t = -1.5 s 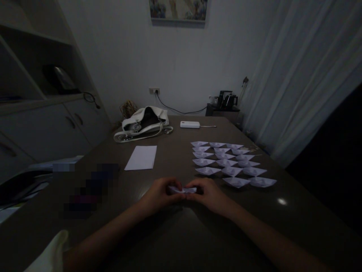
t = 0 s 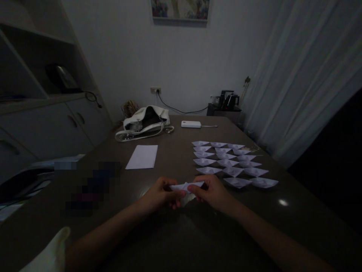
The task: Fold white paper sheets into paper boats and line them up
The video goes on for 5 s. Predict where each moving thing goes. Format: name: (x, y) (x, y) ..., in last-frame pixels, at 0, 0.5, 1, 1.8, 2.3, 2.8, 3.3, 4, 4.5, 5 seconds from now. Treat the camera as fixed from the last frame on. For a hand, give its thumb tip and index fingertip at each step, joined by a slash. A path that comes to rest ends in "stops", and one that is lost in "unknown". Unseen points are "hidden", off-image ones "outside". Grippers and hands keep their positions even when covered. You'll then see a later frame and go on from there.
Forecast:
white paper boat: (187, 187) (185, 184) (187, 187) (183, 184) (185, 179) (186, 179) (185, 181) (186, 189) (182, 187) (182, 187)
left hand: (188, 193)/(182, 197) (186, 187)/(181, 194) (191, 194)/(185, 202) (188, 190)/(189, 188) (184, 185)/(185, 179) (184, 189)/(189, 180) (184, 191)/(189, 181) (183, 192)/(190, 189) (176, 186)/(182, 184) (177, 183)/(180, 186)
right hand: (187, 187)/(193, 195) (193, 176)/(194, 189) (186, 190)/(190, 198) (186, 183)/(184, 182) (187, 182)/(186, 185) (188, 182)/(187, 184) (187, 184)/(188, 189) (187, 182)/(189, 189) (189, 180)/(184, 185) (185, 188)/(183, 190)

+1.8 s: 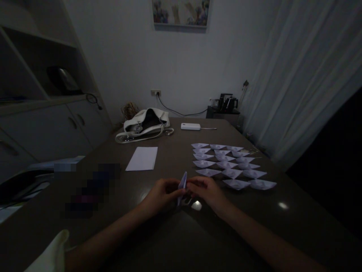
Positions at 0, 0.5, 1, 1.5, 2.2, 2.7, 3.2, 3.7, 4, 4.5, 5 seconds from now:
white paper boat: (183, 186) (185, 181) (186, 181) (185, 182) (185, 191) (181, 188) (182, 188) (185, 193) (182, 188) (185, 191) (191, 188)
left hand: (188, 192)/(189, 190) (184, 186)/(185, 181) (184, 191)/(188, 181) (184, 193)/(189, 182) (183, 193)/(190, 190) (176, 187)/(182, 185) (177, 184)/(180, 188) (182, 189)/(185, 189) (178, 188)/(183, 184) (180, 190)/(186, 191) (186, 202)/(193, 192)
right hand: (186, 184)/(184, 184) (187, 184)/(186, 186) (187, 184)/(186, 186) (187, 185)/(187, 190) (186, 184)/(189, 191) (189, 182)/(184, 187) (185, 190)/(183, 191) (187, 190)/(186, 193) (189, 184)/(188, 195) (191, 179)/(188, 192) (189, 180)/(191, 183)

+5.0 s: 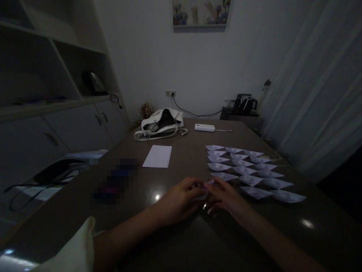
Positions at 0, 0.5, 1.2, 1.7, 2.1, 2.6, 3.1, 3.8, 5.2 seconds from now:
white paper boat: (206, 190) (217, 194) (228, 189) stops
left hand: (201, 203)/(208, 195) (199, 195)/(205, 187) (162, 168)/(168, 160) (164, 165)/(169, 163) (164, 165)/(169, 163) (164, 164)/(168, 162) (163, 164)/(166, 162) (163, 166)/(168, 164) (164, 164)/(168, 160)
right hand: (205, 182)/(205, 185) (221, 185)/(221, 189) (233, 183)/(232, 185) (231, 178)/(229, 180) stops

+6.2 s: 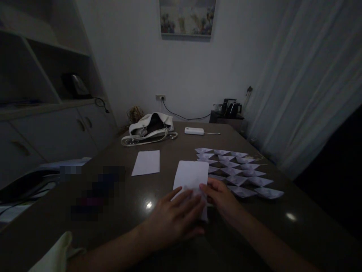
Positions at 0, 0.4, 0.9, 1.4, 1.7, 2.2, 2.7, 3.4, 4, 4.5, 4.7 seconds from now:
white paper sheet: (191, 187) (189, 183) (186, 196) (186, 202) (184, 203) (185, 203) (185, 205) (186, 213) (185, 219) (180, 237) (180, 242)
left hand: (198, 226)/(205, 202) (176, 182)/(176, 182) (177, 182)/(177, 182) (179, 183)/(181, 184) (181, 189)/(179, 192) (183, 188)/(181, 194) (184, 189)/(180, 195) (186, 198)/(184, 205) (186, 200)/(182, 211) (185, 213)/(178, 227) (186, 220)/(177, 233)
right hand: (197, 184)/(193, 183) (196, 185)/(189, 182) (199, 187)/(192, 187) (208, 200)/(190, 203) (205, 202)/(187, 205) (191, 192)/(193, 199) (192, 193)/(195, 200) (188, 197)/(188, 205) (190, 198)/(200, 211) (191, 214)/(202, 226) (188, 218)/(196, 230)

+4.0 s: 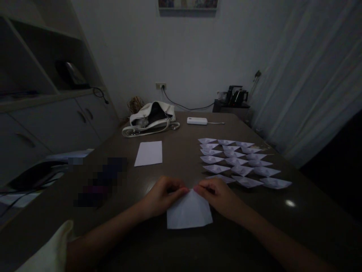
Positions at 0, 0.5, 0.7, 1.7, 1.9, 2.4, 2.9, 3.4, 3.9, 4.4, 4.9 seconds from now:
white paper sheet: (189, 209) (183, 226) (183, 231) (193, 203) (186, 205) (179, 208) (184, 205) (186, 199) (186, 199) (187, 203) (184, 204)
left hand: (189, 190)/(185, 201) (189, 203)/(182, 215) (189, 209)/(181, 221) (181, 187)/(174, 200) (183, 187)/(175, 193) (188, 187)/(181, 188) (188, 191)/(190, 201) (190, 189)/(192, 193) (189, 188)/(189, 197) (190, 187)/(186, 198) (185, 184)/(182, 199)
right hand: (193, 188)/(204, 201) (194, 204)/(206, 215) (192, 207)/(199, 218) (201, 186)/(206, 195) (195, 189)/(199, 198) (192, 204)/(186, 204) (189, 192)/(194, 198) (191, 188)/(194, 185) (191, 186)/(192, 187) (192, 189)/(194, 193) (187, 193)/(195, 207)

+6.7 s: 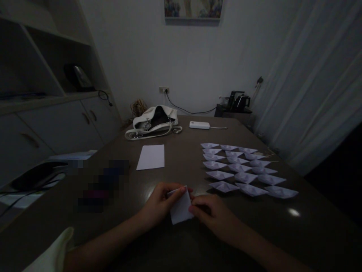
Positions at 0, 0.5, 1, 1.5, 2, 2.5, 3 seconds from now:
white paper sheet: (181, 206) (194, 199) (190, 206) (188, 210) (191, 211) (191, 212) (184, 212)
left hand: (190, 187)/(193, 192) (194, 202)/(196, 183) (185, 193)/(184, 197) (179, 199)/(183, 200) (188, 209)/(193, 209) (186, 211)/(195, 213) (184, 201)/(189, 202)
right hand: (189, 208)/(195, 220) (196, 190)/(194, 187) (201, 201)/(194, 192) (200, 207)/(188, 196) (199, 206)/(190, 198) (199, 209)/(187, 196) (189, 204)/(188, 201)

